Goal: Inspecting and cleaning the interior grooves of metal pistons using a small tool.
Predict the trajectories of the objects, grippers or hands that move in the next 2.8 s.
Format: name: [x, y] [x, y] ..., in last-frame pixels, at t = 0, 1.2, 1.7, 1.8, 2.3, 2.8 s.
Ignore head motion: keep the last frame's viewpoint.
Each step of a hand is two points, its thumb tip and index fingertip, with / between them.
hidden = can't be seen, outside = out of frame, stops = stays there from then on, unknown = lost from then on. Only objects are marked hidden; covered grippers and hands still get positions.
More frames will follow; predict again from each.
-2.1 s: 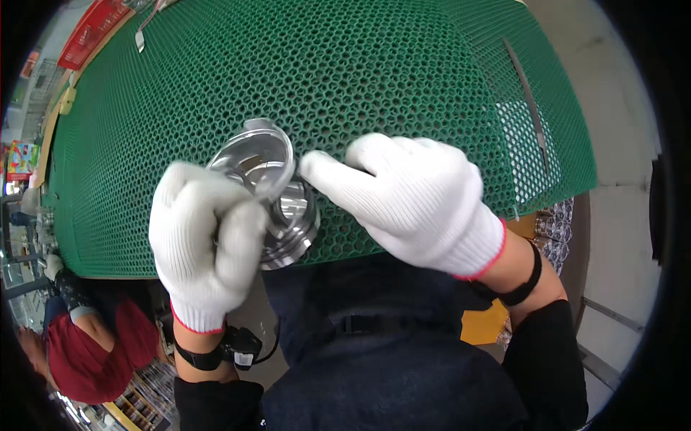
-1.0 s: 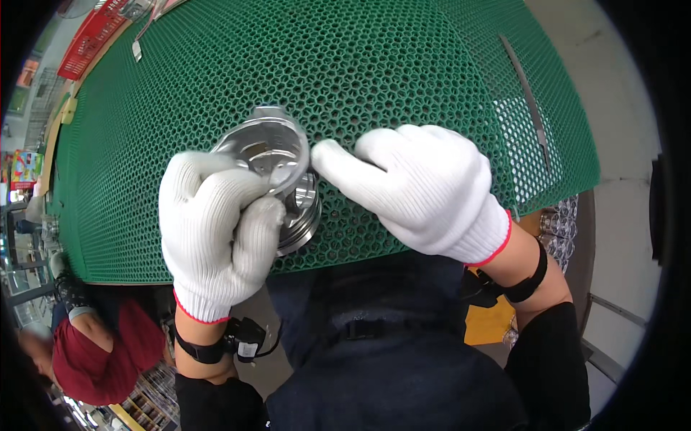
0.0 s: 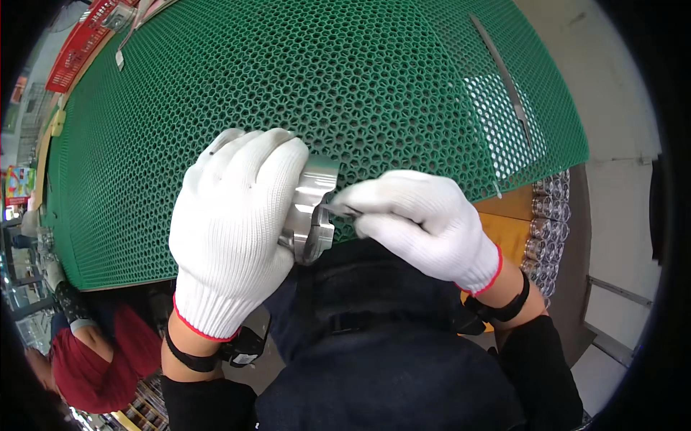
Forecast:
shiny metal piston: [300, 210] [277, 204] [335, 222] [338, 216] [318, 177] [230, 207]
small metal deburring tool: [343, 211] hidden [372, 214] [363, 202] [368, 215] [449, 67]
left hand: [286, 200]/[299, 153] [256, 245]/[203, 184] [317, 219]/[346, 164] [311, 208]/[339, 156] [315, 130]/[324, 121] [225, 200]/[186, 135]
right hand: [363, 230]/[343, 206] [392, 250]/[360, 242] [380, 223]/[388, 232] [373, 212]/[386, 224] [384, 220]/[411, 211] [467, 85]/[444, 49]

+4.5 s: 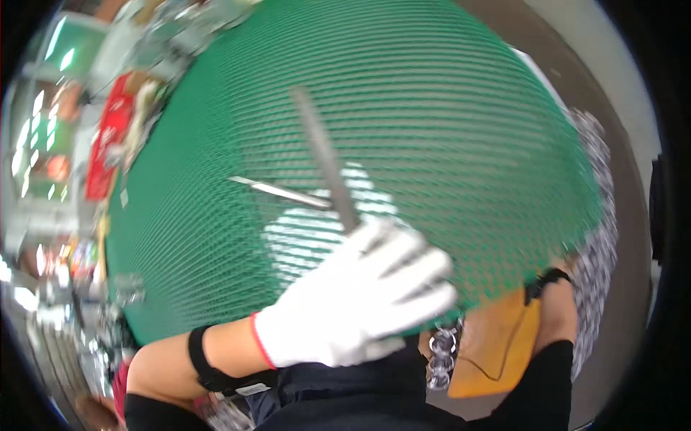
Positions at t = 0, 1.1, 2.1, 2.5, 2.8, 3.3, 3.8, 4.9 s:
small metal deburring tool: [283, 193] [283, 193] [283, 193] [283, 193] [283, 193] hidden hidden [218, 338]
shiny metal piston: hidden hidden hidden [170, 313] [159, 301] [159, 301] [159, 312] [167, 355]
left hand: [404, 330]/[438, 280] [419, 301]/[434, 271] [179, 327]/[152, 296] [128, 304]/[114, 293] [152, 354]/[144, 341] [161, 324]/[159, 311] [172, 342]/[156, 335] [190, 386]/[169, 372]
right hand: [510, 230]/[511, 220] [531, 231]/[533, 219] [503, 412]/[531, 382] [156, 293]/[143, 288] [127, 239]/[112, 223] [249, 190]/[220, 170] [212, 369]/[207, 356] [210, 357]/[209, 345]

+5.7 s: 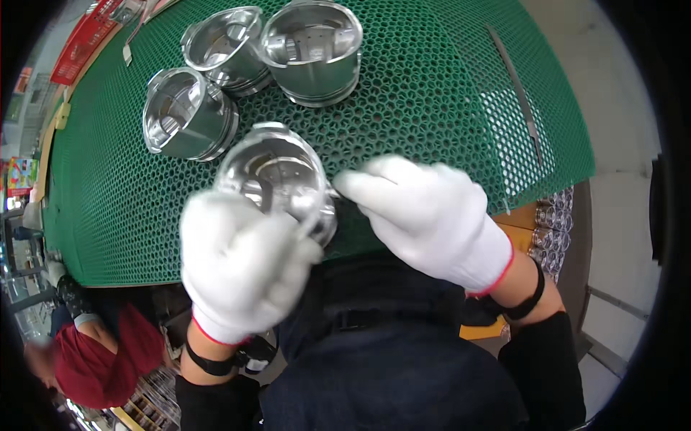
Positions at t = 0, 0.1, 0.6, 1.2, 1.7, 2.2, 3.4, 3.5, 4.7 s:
small metal deburring tool: [334, 194] [346, 195] [442, 203] [379, 190] [407, 218] [435, 247] [387, 260] [396, 257] hidden
shiny metal piston: [276, 185] [280, 200] [330, 239] [347, 211] [324, 199] [276, 192] [359, 196] [357, 200] [76, 193]
shiny metal piston: [189, 114] [189, 114] [189, 114] [189, 114] [189, 114] [189, 114] [189, 114] [189, 114] [174, 113]
left hand: [300, 243]/[292, 225] [312, 266]/[307, 247] [321, 210]/[339, 155] [327, 185]/[335, 153] [326, 150]/[330, 138] [306, 261]/[202, 175] [353, 148]/[360, 128] [345, 153]/[349, 115] [201, 141]/[193, 116]
right hand: [379, 202]/[359, 178] [384, 215]/[364, 196] [439, 217]/[410, 199] [394, 207]/[380, 186] [406, 243]/[379, 230] [450, 242]/[398, 214] [426, 254]/[401, 241] [431, 246]/[407, 234] [445, 182]/[428, 150]

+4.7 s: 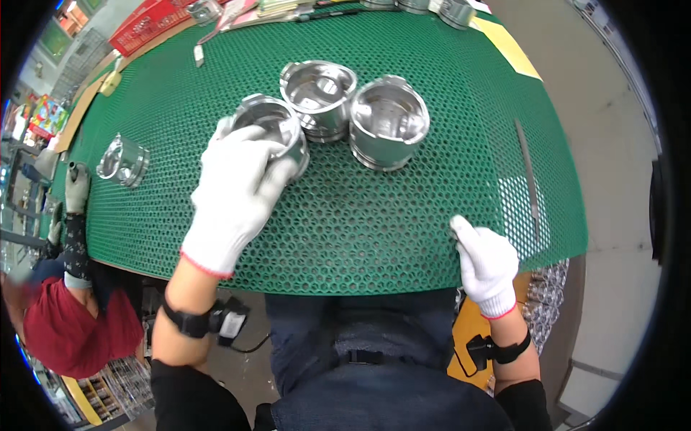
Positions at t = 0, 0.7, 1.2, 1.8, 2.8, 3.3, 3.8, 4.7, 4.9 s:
small metal deburring tool: hidden hidden [387, 276] hidden [403, 274] hidden hidden [401, 262] [377, 287]
shiny metal piston: [270, 135] [342, 244] [321, 254] [345, 218] [386, 271] [379, 242] [316, 235] [399, 262] [393, 245]
left hand: [276, 165]/[277, 142] [319, 253]/[312, 244] [333, 325]/[291, 297] [336, 251]/[327, 228] [361, 265]/[392, 229] [377, 204]/[385, 190] [322, 280]/[254, 202] [385, 248]/[407, 212] [394, 220]/[396, 201]
right hand: [462, 248]/[454, 219] [393, 251]/[375, 226] [404, 288]/[384, 271] [402, 239]/[383, 219] [413, 292]/[401, 271] [417, 291]/[402, 273] [426, 305]/[408, 293] [405, 279]/[408, 280] [391, 294]/[410, 290]

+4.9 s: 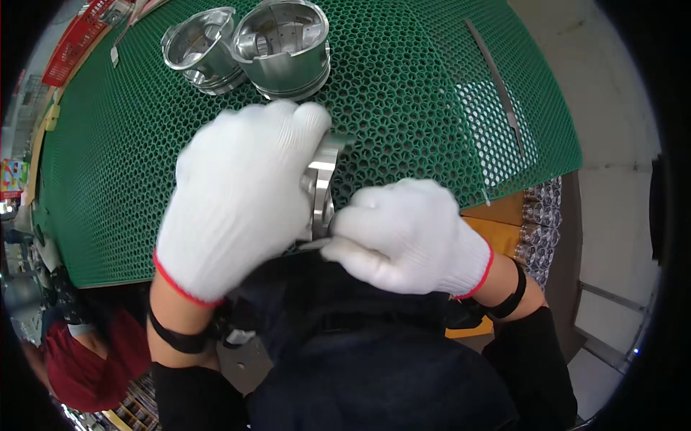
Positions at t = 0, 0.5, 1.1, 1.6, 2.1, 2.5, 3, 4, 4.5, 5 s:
small metal deburring tool: [315, 245] [384, 240] [414, 184] [434, 143] [439, 162] [459, 145] [441, 154] [401, 174] [422, 167] [411, 159]
shiny metal piston: [315, 189] [301, 182] [205, 191] [128, 181] [47, 193] [47, 193] [47, 193] hidden hidden hidden
shiny metal piston: [282, 48] [282, 48] [282, 48] [282, 48] [282, 48] [252, 150] [229, 192] [194, 186] stops
left hand: [311, 157]/[310, 132] [291, 146]/[302, 110] [259, 316]/[214, 238] [180, 192]/[154, 159] [260, 137]/[268, 64] [264, 211]/[262, 183] [228, 175]/[219, 172] [48, 323]/[35, 280] [204, 276]/[171, 247] [245, 265]/[207, 215]
right hand: [333, 250]/[360, 238] [403, 240]/[398, 225] unknown

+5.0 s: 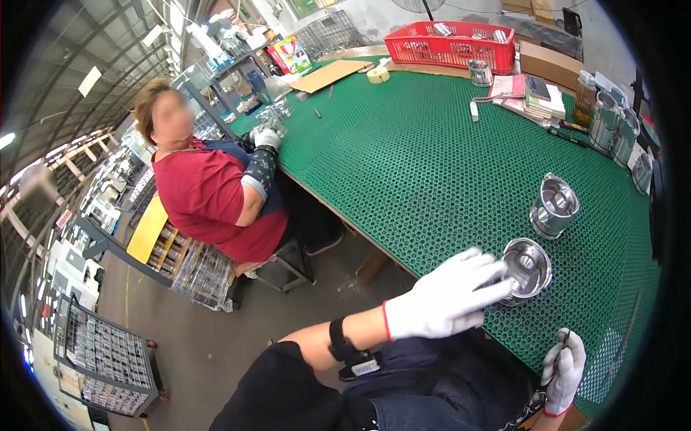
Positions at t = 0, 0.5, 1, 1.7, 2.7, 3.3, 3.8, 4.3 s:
small metal deburring tool: [563, 350] [567, 349] [562, 343] [553, 331] [528, 333] [530, 356] [531, 375] [533, 339]
shiny metal piston: [523, 270] [514, 280] [524, 274] [498, 305] [543, 316] [523, 284] [520, 311] [549, 331]
left hand: [476, 321]/[513, 284] [502, 324]/[503, 306] [521, 253]/[521, 252] [481, 288]/[501, 257] [547, 296]/[558, 285] [495, 337]/[476, 241] [519, 301]/[545, 270] [542, 318]/[560, 304]
right hand: [566, 345]/[563, 331] [571, 344]/[571, 325] [545, 312]/[546, 287] [549, 342]/[543, 323] [534, 354]/[537, 334] [529, 384]/[526, 368] [533, 376]/[522, 356] [537, 349]/[535, 352]

